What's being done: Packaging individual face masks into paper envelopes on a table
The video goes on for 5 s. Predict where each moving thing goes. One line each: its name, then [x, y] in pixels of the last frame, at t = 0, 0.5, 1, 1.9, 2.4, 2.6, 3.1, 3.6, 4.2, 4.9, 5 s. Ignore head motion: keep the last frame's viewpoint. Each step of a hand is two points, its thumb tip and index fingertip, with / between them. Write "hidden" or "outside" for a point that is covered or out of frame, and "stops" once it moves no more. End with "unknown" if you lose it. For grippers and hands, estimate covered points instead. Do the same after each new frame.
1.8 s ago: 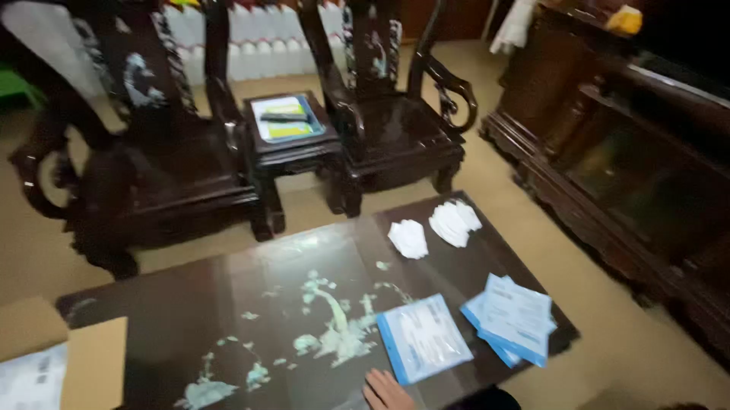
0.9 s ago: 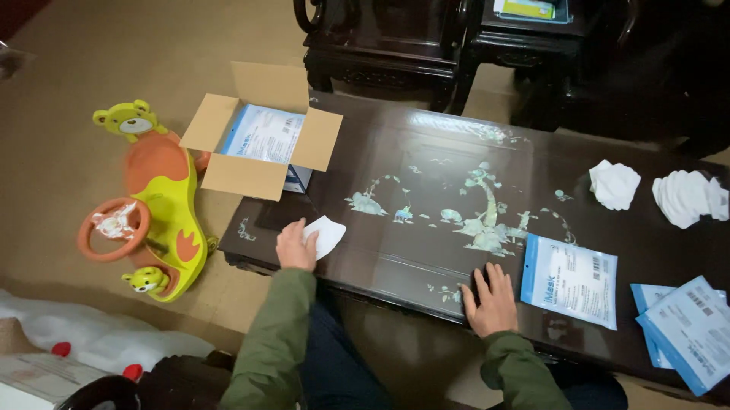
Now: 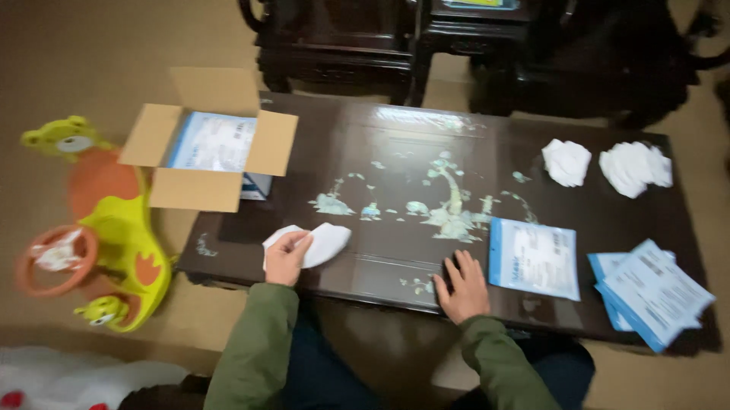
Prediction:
white face mask: [325, 244] [407, 272] [407, 277] [413, 276] [414, 271] [411, 267] [414, 269] [433, 276] [443, 270] hidden hidden
blue and white mask pouch: [534, 259] [534, 259] [534, 259] [534, 259] [534, 259] [534, 259] [533, 256] [476, 259] [473, 262] [451, 269] [456, 276]
left hand: [312, 235]/[307, 229] [404, 259]/[404, 253] [399, 263]/[406, 253] [409, 265]/[405, 254] [411, 263]/[410, 253] [414, 259]/[414, 256] [419, 259]/[417, 263] [434, 268]/[432, 269] [451, 268]/[448, 271] [436, 269]/[430, 271] [441, 266]/[432, 261]
right hand: [434, 277]/[446, 262] [424, 269]/[417, 253] [418, 257]/[415, 267] [423, 260]/[427, 256] [430, 268]/[429, 267] [429, 266]/[428, 271] [498, 262]/[514, 266] [463, 277]/[466, 275] [453, 281]/[457, 283] [479, 273]/[502, 262] [472, 276]/[477, 269]

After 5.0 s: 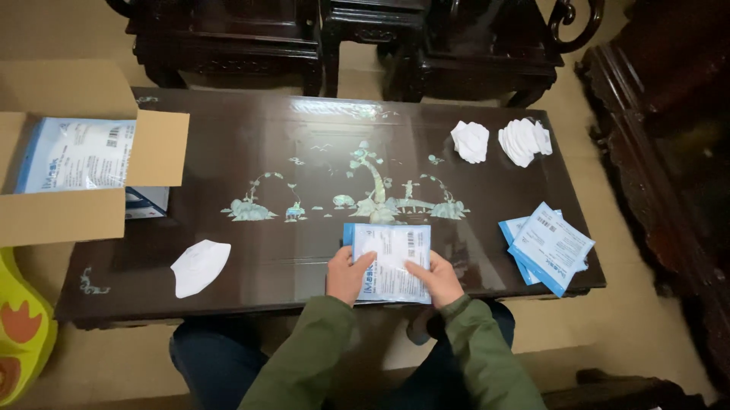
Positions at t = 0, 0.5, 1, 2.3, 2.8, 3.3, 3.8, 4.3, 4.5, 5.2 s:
white face mask: [200, 266] [200, 266] [200, 266] hidden hidden hidden [348, 265] [348, 269] [347, 272] [352, 261]
blue and white mask pouch: [389, 263] [376, 252] [391, 245] [433, 234] stops
left hand: [373, 256]/[365, 252] [364, 253]/[348, 249] [357, 252]/[356, 232] unknown
right hand: [404, 261]/[407, 252] [391, 253]/[416, 231] [385, 257]/[391, 236] unknown

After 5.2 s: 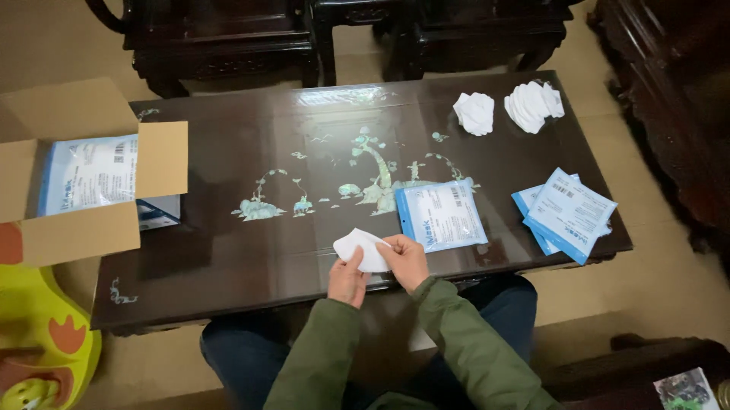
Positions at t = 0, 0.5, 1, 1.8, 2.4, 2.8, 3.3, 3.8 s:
white face mask: [363, 249] [375, 244] [394, 243] hidden hidden hidden hidden hidden
blue and white mask pouch: [440, 216] [440, 214] [421, 223] [398, 242] [364, 235] [369, 240] [93, 168] [67, 169]
left hand: [361, 244]/[359, 241] [376, 234]/[372, 238] [391, 238]/[388, 240] [381, 242]/[373, 240] [363, 240]/[339, 220] [364, 239]/[321, 222] [49, 164]/[9, 156] [113, 157]/[88, 139]
right hand: [377, 247]/[379, 245] [415, 231]/[423, 230] [411, 238]/[416, 237] [422, 237]/[443, 225] [374, 244]/[385, 219] [386, 250]/[389, 226] [393, 247]/[400, 231] [392, 246]/[400, 230]

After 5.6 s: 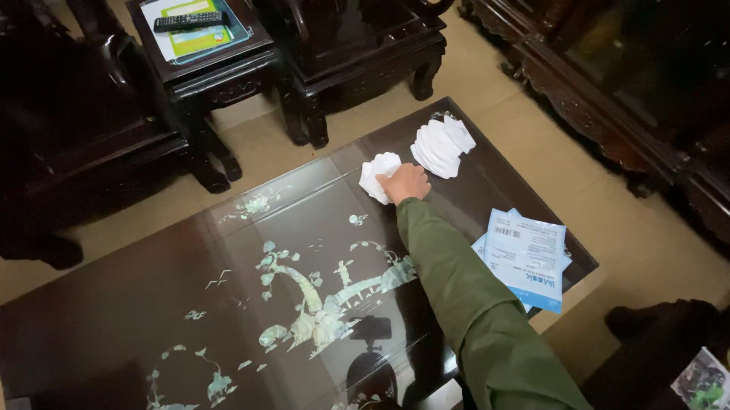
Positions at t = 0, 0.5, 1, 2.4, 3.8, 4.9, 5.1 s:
small stack of white masks: [380, 177] [374, 181] [319, 298] outside stops
white face mask: hidden hidden hidden outside [313, 405] [294, 399] [267, 409]
right hand: [376, 178]/[404, 176] [371, 183]/[396, 171] [318, 298]/[330, 284] [327, 365]/[339, 328] [315, 375]/[317, 377] [326, 384]/[330, 370] [430, 314]/[438, 304]

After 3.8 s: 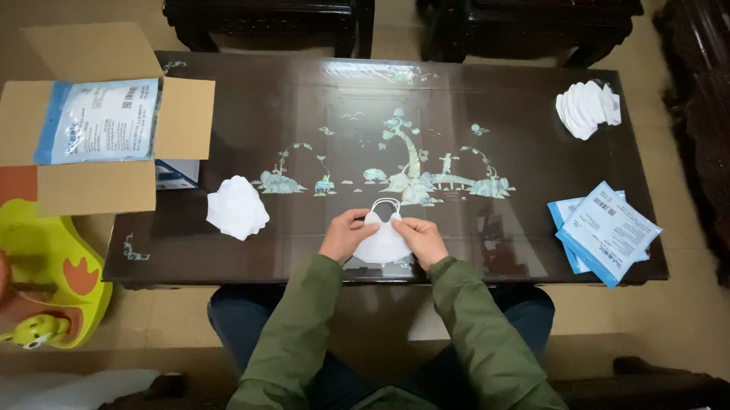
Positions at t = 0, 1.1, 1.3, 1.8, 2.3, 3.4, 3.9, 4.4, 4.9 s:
white face mask: [381, 240] [367, 231] [348, 224] [351, 231] [356, 233] [388, 236] hidden hidden hidden
blue and white mask pouch: [608, 232] [608, 232] [608, 232] [607, 235] [501, 193] [435, 229] [421, 236] [408, 236] [408, 230]
left hand: [379, 229]/[369, 212] [360, 248]/[366, 224] [354, 217]/[346, 215] [355, 227]/[349, 225] [361, 228]/[357, 226] [392, 231]/[386, 241] [397, 226]/[401, 234] [387, 233]/[379, 235] [385, 233]/[380, 235]
right hand: [392, 222]/[391, 226] [396, 233]/[401, 228] [509, 226]/[520, 221] [559, 237]/[563, 234] [485, 194]/[485, 201] [403, 244]/[406, 248] [383, 254]/[387, 250] [440, 243]/[445, 233] [443, 231]/[455, 220]

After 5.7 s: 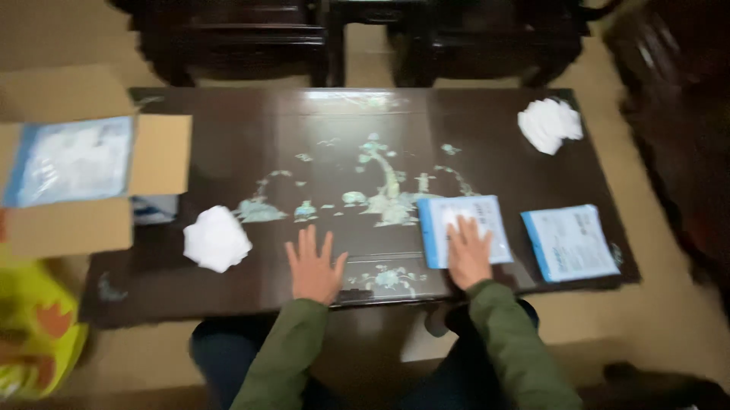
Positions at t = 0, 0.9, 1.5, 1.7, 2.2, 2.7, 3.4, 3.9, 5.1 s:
blue and white mask pouch: [464, 231] [470, 232] [470, 232] [470, 232] [470, 232] [470, 232] [470, 232] [469, 232] [424, 246]
white face mask: hidden [220, 237] [342, 267] [356, 281] [360, 272] [360, 271] [366, 272] [355, 262] [392, 257]
left hand: [347, 254]/[329, 235] [220, 238]/[193, 232] [340, 261]/[335, 246] [360, 262]/[360, 256] [355, 257]/[353, 248] [359, 261]/[355, 249] [365, 270]/[364, 268] [359, 251]/[355, 255] [395, 247]/[393, 252]
right hand: [453, 247]/[448, 224] [377, 259]/[375, 242] [369, 261]/[367, 230] [377, 266]/[364, 260] [371, 251]/[370, 254] [375, 252]/[379, 251] [368, 276]/[364, 260] [415, 236]/[420, 232] [405, 260]/[410, 262]

